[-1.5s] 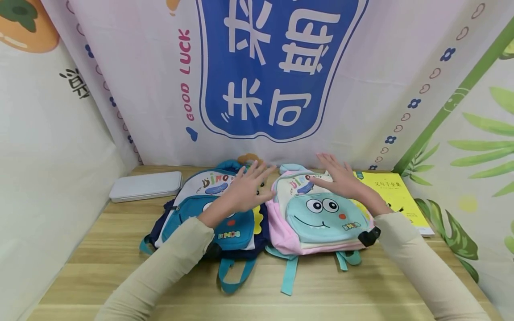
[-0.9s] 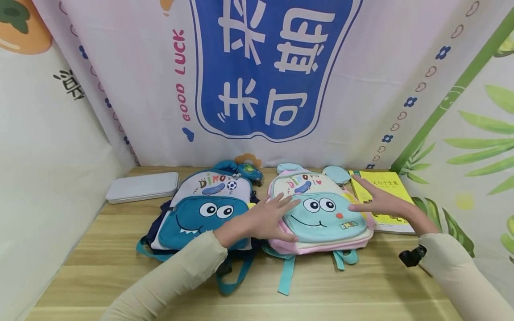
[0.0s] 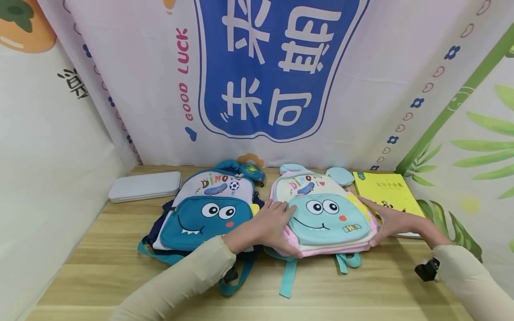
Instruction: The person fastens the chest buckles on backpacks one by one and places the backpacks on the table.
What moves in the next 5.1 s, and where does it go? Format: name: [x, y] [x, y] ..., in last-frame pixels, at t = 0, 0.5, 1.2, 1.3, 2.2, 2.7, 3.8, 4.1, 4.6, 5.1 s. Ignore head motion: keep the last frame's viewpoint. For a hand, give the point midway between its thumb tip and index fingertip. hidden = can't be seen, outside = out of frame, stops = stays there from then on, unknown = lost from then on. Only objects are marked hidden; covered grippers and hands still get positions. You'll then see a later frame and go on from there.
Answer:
pink and mint dinosaur backpack: [320, 214] [319, 213] [320, 213] [320, 212] [326, 204] [332, 197] [325, 193] [321, 192] [313, 194] [307, 196]
left hand: [292, 227] [292, 227] [293, 228] [293, 228] [296, 226] [302, 225] [304, 220] [301, 219] [297, 185] [294, 152]
right hand: [357, 219] [355, 217] [352, 210] [352, 208] [354, 192] [357, 179] [329, 163] [324, 161] [310, 162] [292, 161]

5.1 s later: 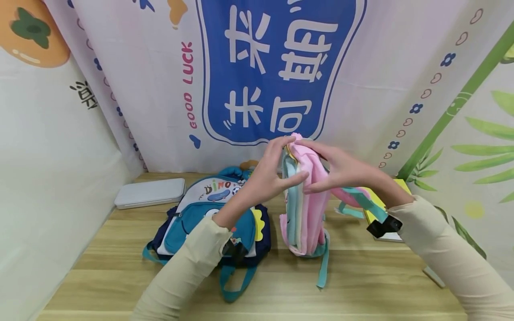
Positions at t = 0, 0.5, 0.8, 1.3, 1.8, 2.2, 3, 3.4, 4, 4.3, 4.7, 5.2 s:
pink and mint dinosaur backpack: [306, 199] [303, 198] [303, 198] [300, 198] [293, 198] [289, 198] [282, 198] [279, 199] [282, 202] [285, 204] [291, 206] [299, 207]
left hand: [294, 156] [291, 157] [291, 163] [287, 168] [275, 169] [268, 168] [257, 168] [253, 170] [254, 174] [255, 177] [255, 184] [262, 190]
right hand: [292, 166] [286, 165] [294, 167] [304, 176] [308, 187] [305, 198] [298, 220] [294, 223] [297, 224] [300, 225] [307, 227] [316, 228]

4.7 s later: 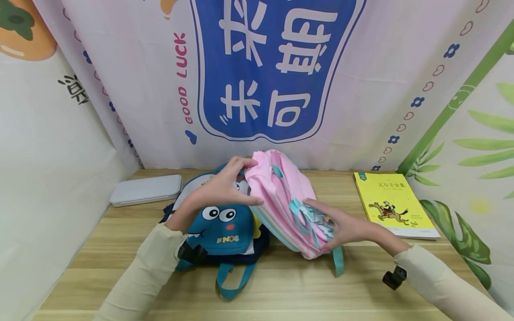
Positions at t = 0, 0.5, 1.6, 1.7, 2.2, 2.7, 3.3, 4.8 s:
pink and mint dinosaur backpack: [289, 204] [297, 205] [306, 211] [307, 211] [310, 211] [312, 211] [316, 211] [321, 210]
left hand: [252, 182] [259, 188] [264, 205] [265, 206] [267, 213] [268, 214] [274, 217] [282, 219]
right hand: [305, 224] [314, 226] [327, 229] [328, 229] [332, 228] [335, 227] [338, 224] [338, 223]

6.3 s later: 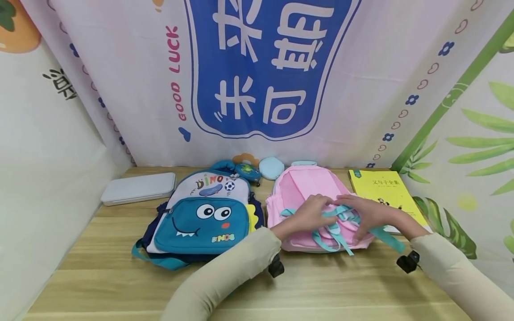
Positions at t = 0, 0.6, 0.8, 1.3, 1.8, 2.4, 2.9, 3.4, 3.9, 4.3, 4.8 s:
left hand: [328, 210] [329, 214] [328, 215] [326, 217] [325, 218] [315, 212] [315, 208] [313, 208] [307, 209] stops

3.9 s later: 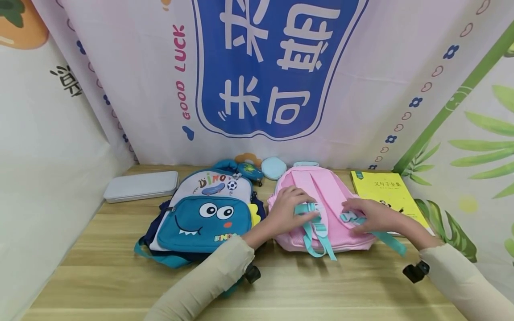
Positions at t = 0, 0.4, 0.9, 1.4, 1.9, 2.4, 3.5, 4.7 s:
right hand: [337, 222] [338, 219] [334, 220] [328, 219] [328, 224] [326, 219] [322, 207] [318, 205]

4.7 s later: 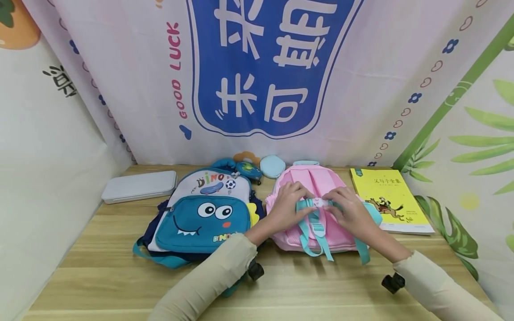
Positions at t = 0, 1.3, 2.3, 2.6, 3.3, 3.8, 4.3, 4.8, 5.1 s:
left hand: [308, 204] [309, 206] [309, 205] [309, 206] [310, 208] [310, 216] [310, 216] [290, 197] [259, 188]
right hand: [317, 204] [316, 206] [316, 205] [316, 204] [318, 207] [320, 215] [318, 217] [304, 203] [283, 194]

